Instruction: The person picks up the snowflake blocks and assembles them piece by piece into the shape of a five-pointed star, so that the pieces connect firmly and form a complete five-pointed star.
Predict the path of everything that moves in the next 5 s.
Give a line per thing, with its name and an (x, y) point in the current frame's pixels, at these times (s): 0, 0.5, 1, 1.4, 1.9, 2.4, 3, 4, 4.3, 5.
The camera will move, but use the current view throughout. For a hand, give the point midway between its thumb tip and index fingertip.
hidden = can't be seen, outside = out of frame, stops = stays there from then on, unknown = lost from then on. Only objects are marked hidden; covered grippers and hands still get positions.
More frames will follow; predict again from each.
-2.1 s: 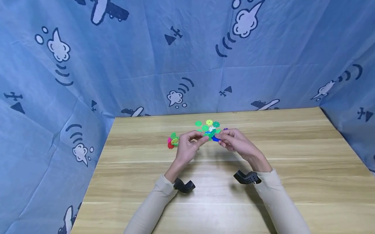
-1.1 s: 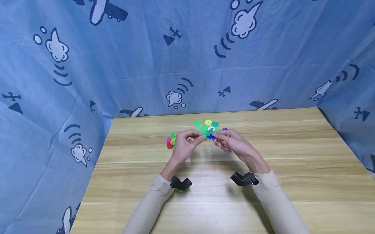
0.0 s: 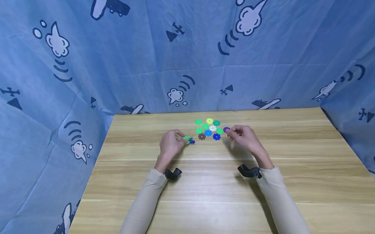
dark blue snowflake block: (217, 136) (217, 136) (216, 137) (217, 138) (219, 139) (222, 139) (221, 133) (215, 130) (214, 129) (210, 128)
brown snowflake block: (202, 136) (202, 136) (202, 136) (203, 137) hidden hidden (206, 134) (207, 128) (207, 128) (204, 126)
left hand: (193, 139) (189, 138) (197, 134) (211, 140) (210, 138) (208, 138) (213, 134) (212, 128) (213, 128) (210, 127)
right hand: (234, 134) (226, 137) (223, 137) (223, 139) (226, 140) (228, 141) (228, 137) (222, 129) (221, 129) (216, 129)

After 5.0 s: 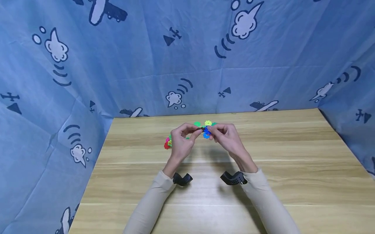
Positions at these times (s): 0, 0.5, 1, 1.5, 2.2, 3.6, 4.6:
dark blue snowflake block: (207, 131) (207, 132) (207, 132) (206, 128) (203, 124) stops
purple snowflake block: hidden hidden hidden hidden (224, 134) (207, 127) (204, 128)
right hand: (214, 131) (214, 132) (214, 132) (223, 126) (232, 134) (213, 131) (210, 131)

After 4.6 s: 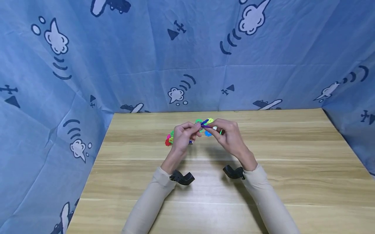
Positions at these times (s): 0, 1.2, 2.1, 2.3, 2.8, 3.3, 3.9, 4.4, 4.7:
dark blue snowflake block: (204, 122) (182, 150) hidden hidden (183, 148) stops
brown snowflake block: (200, 126) (177, 148) hidden hidden (175, 150) (175, 150) hidden hidden hidden
purple snowflake block: (207, 126) (181, 153) hidden hidden hidden hidden hidden hidden hidden
light blue snowflake block: (208, 133) (208, 133) (208, 133) (208, 133) (209, 132) (208, 134) (208, 127) (211, 126) (211, 125)
left hand: (207, 126) (183, 150) (205, 135) (214, 131) (215, 133) (214, 136) (214, 129) (216, 128) (217, 127)
right hand: (212, 129) (230, 129) (225, 133) (227, 135) (228, 138) (229, 141) (229, 128) (226, 126) (225, 125)

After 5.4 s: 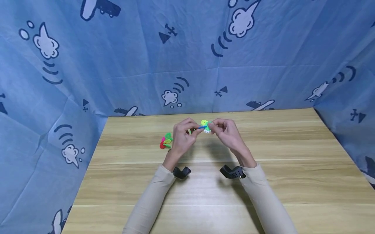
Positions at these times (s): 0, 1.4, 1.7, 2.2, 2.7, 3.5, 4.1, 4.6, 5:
light blue snowflake block: (202, 127) (194, 122) (194, 123) (195, 124) (197, 124) (200, 126) stops
light green snowflake block: (207, 128) (199, 123) (199, 125) (200, 126) (202, 127) hidden hidden hidden hidden
white snowflake block: (207, 131) (207, 129) (208, 132) (210, 134) (211, 123) (206, 126) stops
left hand: (210, 129) (200, 125) (200, 126) (201, 127) (203, 127) stops

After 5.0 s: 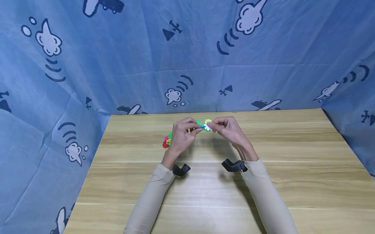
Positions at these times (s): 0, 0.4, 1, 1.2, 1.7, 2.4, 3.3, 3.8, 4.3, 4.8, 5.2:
light blue snowflake block: (202, 127) (202, 126) (195, 121) (193, 119) (195, 120) (195, 120) (196, 121) (197, 122) (198, 124) (196, 125) (195, 125)
white snowflake block: (207, 127) (207, 126) (202, 120) (199, 117) (202, 119) (201, 119) (203, 120) (204, 123) stops
teal green snowflake block: (214, 124) (214, 124) (214, 124) (214, 124) (215, 124) (215, 126) (218, 117) (212, 122) (212, 121) (211, 123) (209, 124)
left hand: (209, 128) (209, 127) (203, 124) (200, 122) (202, 123) (202, 123) (204, 123) (204, 125) (206, 124) (211, 124) (211, 125)
right hand: (215, 127) (214, 126) (220, 121) (223, 124) (222, 123) (222, 126) (224, 120) (220, 123) (220, 123) (219, 124) (217, 126)

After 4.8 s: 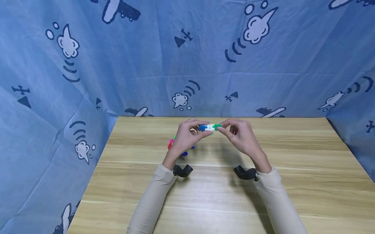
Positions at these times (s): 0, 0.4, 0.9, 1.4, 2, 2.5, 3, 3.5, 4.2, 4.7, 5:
green and blue snowflake block assembly: (193, 148) (193, 148) (193, 148) (193, 148) (193, 148) (193, 148) (193, 148) (193, 148) (187, 146) (193, 140) (203, 126)
light blue snowflake block: (202, 128) (201, 128) (201, 130) (200, 130) (199, 129) (200, 132) (200, 138) (192, 136) (186, 133) stops
white snowflake block: (209, 127) (208, 128) (208, 130) (207, 130) (206, 128) (206, 130) (205, 134) (196, 133) (194, 131) stops
teal green snowflake block: (217, 127) (215, 128) (215, 129) (214, 129) (212, 125) (211, 127) (209, 130) (201, 127) (194, 123) stops
left hand: (217, 128) (217, 129) (217, 132) (217, 131) (215, 129) (216, 132) (214, 130) (207, 127) (199, 123) stops
right hand: (225, 128) (223, 130) (222, 131) (221, 131) (222, 127) (221, 129) (218, 131) (216, 131) (196, 142) (203, 138) (213, 126)

